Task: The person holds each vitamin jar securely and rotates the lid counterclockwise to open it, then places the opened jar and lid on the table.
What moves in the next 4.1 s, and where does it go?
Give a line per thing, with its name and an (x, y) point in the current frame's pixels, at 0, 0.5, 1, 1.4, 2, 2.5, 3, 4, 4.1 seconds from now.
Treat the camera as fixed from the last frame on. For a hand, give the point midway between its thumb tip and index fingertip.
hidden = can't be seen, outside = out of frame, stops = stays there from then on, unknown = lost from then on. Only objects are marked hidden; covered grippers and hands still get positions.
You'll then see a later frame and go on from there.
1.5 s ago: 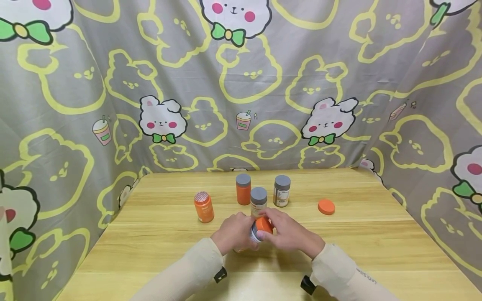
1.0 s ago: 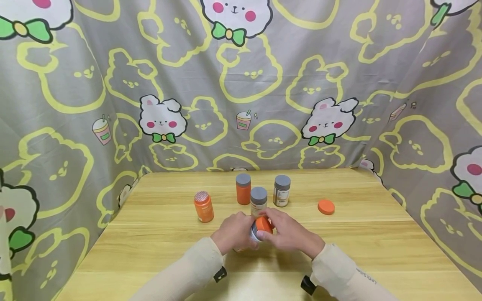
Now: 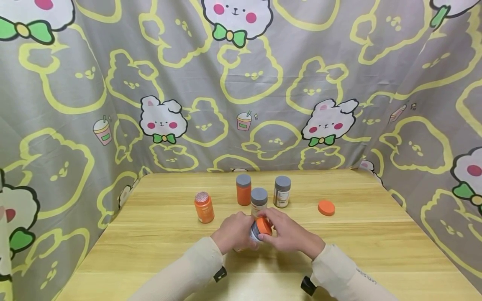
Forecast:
gray vitamin jar with foil seal: (255, 233) (254, 232) (249, 224) (242, 218) (235, 207) (232, 206) stops
orange jar lid: (264, 226) (265, 223) (278, 217) (292, 213) (311, 214) (324, 217) (328, 218) stops
left hand: (257, 240) (254, 239) (249, 231) (244, 224) (237, 211) (233, 208) (233, 207) (229, 205) (229, 203)
right hand: (257, 228) (260, 225) (273, 218) (288, 214) (308, 213) (321, 218) (326, 220) stops

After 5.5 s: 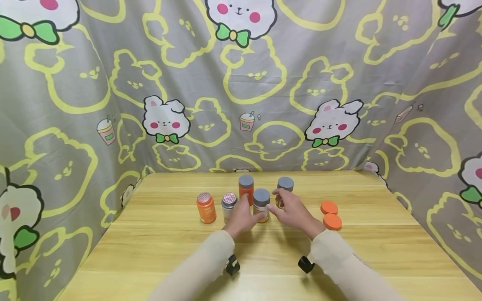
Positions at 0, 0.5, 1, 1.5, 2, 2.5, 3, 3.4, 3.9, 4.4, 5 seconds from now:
gray vitamin jar with white and orange label: (261, 212) (261, 212) (262, 218) (265, 225) (265, 228) stops
gray jar lid: (261, 196) (261, 196) (265, 206) (271, 217) (271, 221) stops
left hand: (258, 204) (263, 209) (264, 218) (265, 228) (265, 232) stops
right hand: (270, 202) (265, 199) (266, 208) (268, 217) (267, 221) (266, 222) stops

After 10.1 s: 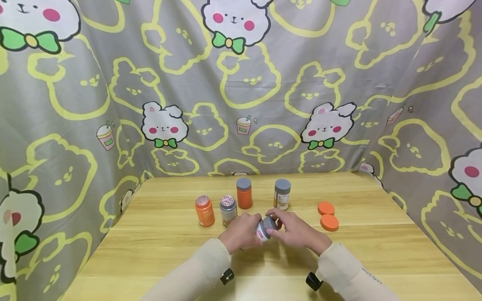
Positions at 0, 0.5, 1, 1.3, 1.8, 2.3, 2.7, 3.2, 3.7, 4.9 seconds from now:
gray vitamin jar with white and orange label: (262, 232) (262, 231) (262, 231) (262, 232) (262, 232) (262, 232) (262, 232) (263, 232) (261, 230) (230, 227)
gray jar lid: (270, 224) (269, 223) (270, 223) (270, 224) (270, 224) (270, 224) (271, 224) (272, 223) (275, 222) (325, 201)
left hand: (262, 236) (261, 236) (262, 237) (261, 237) (262, 237) (262, 236) (262, 236) (262, 236) (261, 235) (232, 226)
right hand: (266, 226) (266, 225) (267, 224) (266, 227) (266, 226) (265, 225) (265, 226) (267, 225) (268, 224) (322, 201)

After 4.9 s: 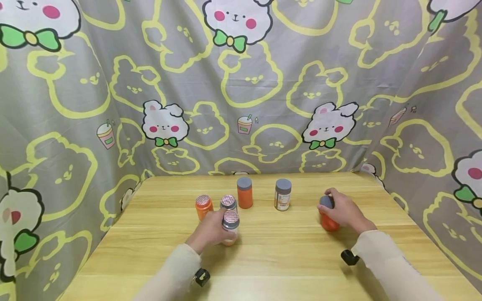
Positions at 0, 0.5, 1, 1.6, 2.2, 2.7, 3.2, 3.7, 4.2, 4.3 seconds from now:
gray vitamin jar with white and orange label: (230, 227) (219, 223) stops
gray jar lid: (326, 201) (339, 199) (346, 204) (343, 208) stops
dark vitamin jar with white label and gray lid: (282, 195) (282, 195) (282, 195) (282, 195) (282, 195) (282, 195) (282, 195) (282, 195) (282, 204) (282, 208)
left hand: (232, 226) (222, 224) (219, 221) (218, 219) (218, 219) (218, 217) (239, 203) (269, 223) (268, 227) (268, 227)
right hand: (323, 202) (336, 198) (345, 203) (342, 207) (341, 207) (342, 203) (308, 189) (281, 190) (280, 195) (279, 199)

